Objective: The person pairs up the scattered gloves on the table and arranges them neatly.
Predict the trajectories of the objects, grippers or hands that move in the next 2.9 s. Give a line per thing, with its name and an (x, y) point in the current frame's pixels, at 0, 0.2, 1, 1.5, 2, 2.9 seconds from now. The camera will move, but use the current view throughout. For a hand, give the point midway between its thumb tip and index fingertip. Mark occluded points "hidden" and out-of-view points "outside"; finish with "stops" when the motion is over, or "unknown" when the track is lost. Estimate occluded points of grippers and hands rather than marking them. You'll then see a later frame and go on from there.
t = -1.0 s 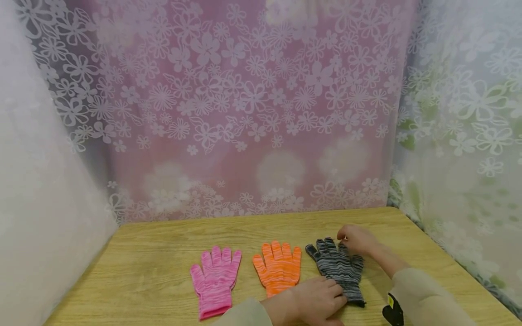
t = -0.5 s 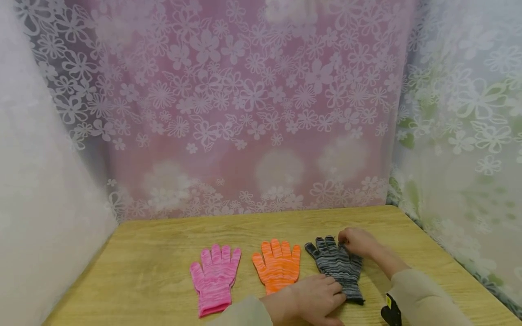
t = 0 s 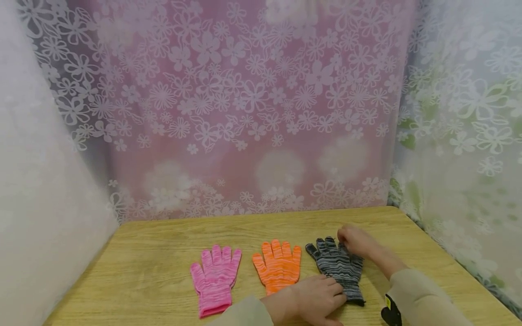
right hand: (347, 240) (346, 240) (344, 254) stops

